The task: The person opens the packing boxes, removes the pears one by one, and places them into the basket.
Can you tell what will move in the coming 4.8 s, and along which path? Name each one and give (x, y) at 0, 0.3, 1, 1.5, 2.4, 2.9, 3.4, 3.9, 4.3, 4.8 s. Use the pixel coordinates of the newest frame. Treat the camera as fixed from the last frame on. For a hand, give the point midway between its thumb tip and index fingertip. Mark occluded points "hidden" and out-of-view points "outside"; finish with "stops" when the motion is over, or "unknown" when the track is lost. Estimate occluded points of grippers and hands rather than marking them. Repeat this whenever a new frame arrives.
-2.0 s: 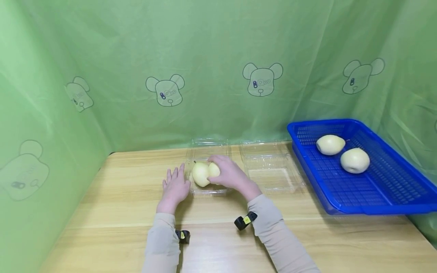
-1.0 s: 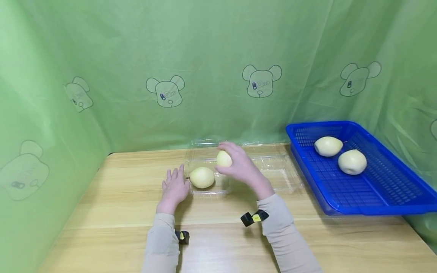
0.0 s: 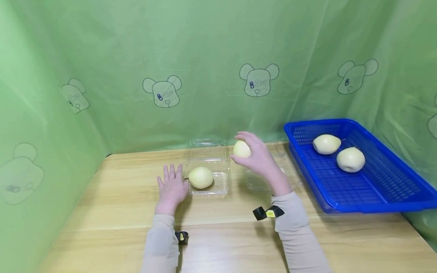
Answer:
pale yellow pear: (243, 151) (250, 150) (271, 144) (288, 135) (314, 121) (317, 126) (308, 137) (307, 144) (307, 147) (308, 149)
right hand: (244, 147) (251, 146) (272, 140) (288, 131) (313, 115) (317, 121) (309, 133) (308, 140) stops

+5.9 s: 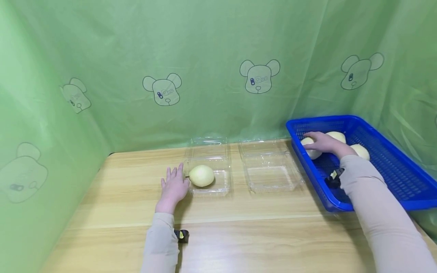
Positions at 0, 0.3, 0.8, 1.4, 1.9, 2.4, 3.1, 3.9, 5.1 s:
right hand: (313, 141) (313, 141) (315, 139) (320, 133) (329, 125) (334, 117) (331, 113) (268, 125) (224, 143)

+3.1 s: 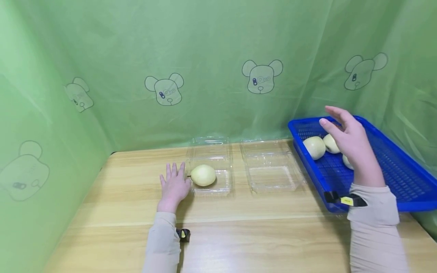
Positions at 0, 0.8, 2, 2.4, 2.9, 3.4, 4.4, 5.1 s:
right hand: (334, 114) (270, 125) (226, 143) (215, 157) (212, 166) (209, 173) (212, 176) (213, 176)

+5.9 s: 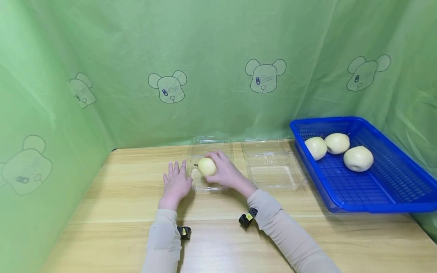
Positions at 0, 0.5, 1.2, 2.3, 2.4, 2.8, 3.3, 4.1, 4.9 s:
pale yellow pear with stem: (208, 167) (212, 157) (222, 149) (245, 136) (248, 135) (257, 132) (268, 130) (296, 122) (325, 116)
right hand: (217, 167) (221, 158) (230, 150) (253, 135) (256, 134) (264, 130) (276, 129) (303, 120) (332, 113)

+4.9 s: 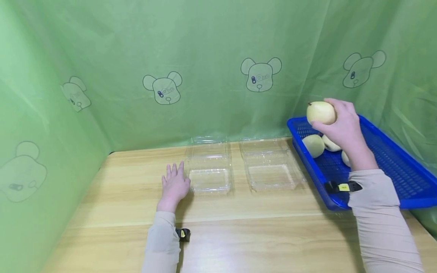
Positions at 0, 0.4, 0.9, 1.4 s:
pale yellow pear with stem: (321, 114) (327, 116) (330, 123) hidden
right hand: (328, 110) (333, 113) (337, 117) unknown

